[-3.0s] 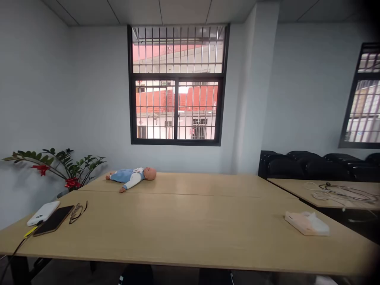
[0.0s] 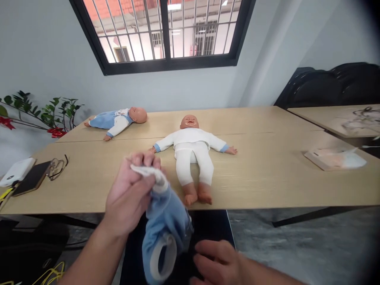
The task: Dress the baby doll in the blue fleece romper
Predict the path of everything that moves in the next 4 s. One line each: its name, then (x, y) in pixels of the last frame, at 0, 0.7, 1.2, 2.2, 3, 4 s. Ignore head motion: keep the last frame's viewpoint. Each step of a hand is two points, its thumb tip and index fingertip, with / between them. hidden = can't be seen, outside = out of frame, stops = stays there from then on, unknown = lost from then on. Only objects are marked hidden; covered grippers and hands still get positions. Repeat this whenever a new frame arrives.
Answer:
blue fleece romper: (166, 226) (189, 132) (205, 173) (196, 172) (196, 169) (196, 164)
left hand: (156, 174)/(139, 168) (150, 80)/(145, 74) (193, 217)/(200, 208) (196, 155)/(190, 150) (193, 151)/(193, 150) (192, 155)/(196, 149)
right hand: (179, 268)/(175, 269) (246, 104)/(236, 102) (246, 225)/(226, 217) (198, 142)/(198, 144) (196, 148)/(196, 147) (193, 161)/(189, 154)

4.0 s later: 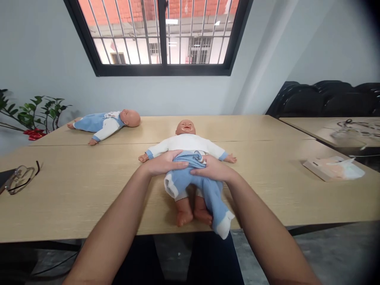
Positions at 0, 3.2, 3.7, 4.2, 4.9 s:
blue fleece romper: (195, 176) (176, 224) (176, 221) (179, 227) (179, 225)
left hand: (189, 164)/(194, 156) (156, 198)/(152, 192) (159, 199)/(154, 184) (159, 200)/(151, 188) (161, 195)/(153, 183)
right hand: (190, 171)/(185, 163) (174, 167)/(178, 161) (177, 165)/(182, 159) (166, 180)/(169, 180) (169, 181)/(170, 189)

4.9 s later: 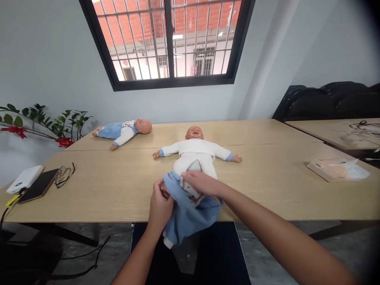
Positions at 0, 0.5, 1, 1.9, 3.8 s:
blue fleece romper: (189, 209) (193, 172) (191, 166) (191, 172) (196, 170)
left hand: (173, 189)/(166, 180) (170, 190)/(162, 183) (172, 193)/(167, 188) (171, 185)/(170, 191) (205, 160)/(207, 156)
right hand: (180, 176)/(180, 184) (205, 142)/(206, 148) (178, 182)/(179, 177) (209, 159)/(209, 158) (204, 157)/(201, 154)

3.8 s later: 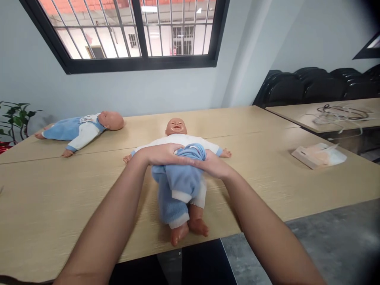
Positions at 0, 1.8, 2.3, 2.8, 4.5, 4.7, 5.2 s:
baby doll in white top and leggings: (178, 154) (178, 154) (186, 158) (185, 157) (185, 155) stops
blue fleece romper: (179, 179) (185, 200) (189, 200) (193, 200) (197, 180) (199, 176) (194, 165)
left hand: (190, 164)/(192, 157) (183, 192)/(202, 196) unknown
right hand: (188, 161)/(184, 155) (196, 178)/(202, 156) (216, 158)/(200, 166) (209, 169)/(203, 152) (204, 165)/(201, 155) (221, 155)/(202, 156) (212, 144)/(210, 146)

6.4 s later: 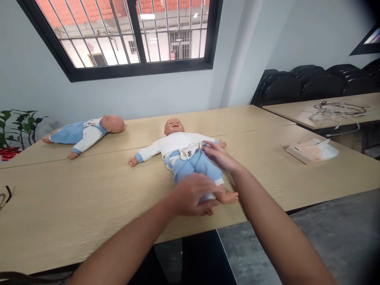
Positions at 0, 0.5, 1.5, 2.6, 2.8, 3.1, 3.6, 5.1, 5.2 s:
baby doll in white top and leggings: (184, 151) (182, 153) (181, 151) (182, 158) (184, 157) (188, 156) (190, 159) (192, 161) (193, 162)
blue fleece romper: (194, 166) (192, 172) (188, 172) (189, 170) (191, 167) (196, 166) (202, 168) (199, 176) (199, 176)
left hand: (215, 198)/(218, 191) (176, 177)/(174, 176) (167, 164)/(171, 168) (174, 180)/(173, 174) (180, 173)/(181, 169) (182, 166)/(185, 157) (189, 177)/(191, 172) (243, 248)/(259, 232) (243, 234)/(255, 221)
right hand: (203, 148)/(201, 142) (210, 212)/(207, 204) (210, 203)/(213, 194) (235, 209)/(229, 215) (237, 204)/(228, 214) (250, 190)/(240, 201) (260, 179)/(255, 189) unknown

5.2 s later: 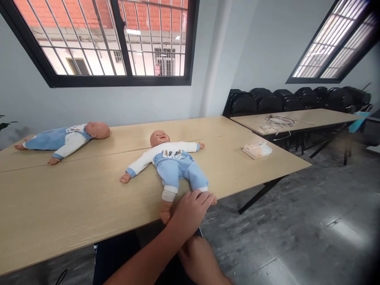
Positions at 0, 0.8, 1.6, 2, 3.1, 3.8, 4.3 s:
baby doll in white top and leggings: (172, 158) (161, 160) (159, 164) (159, 166) (163, 163) stops
blue fleece romper: (178, 169) hidden (159, 172) (158, 173) (166, 172) (167, 172) (169, 170)
left hand: (207, 207)/(215, 196) (154, 197)/(146, 189) (119, 194)/(118, 190) (119, 187)/(119, 184) (199, 212)/(202, 201) (145, 162)/(144, 163) (138, 158)/(142, 158)

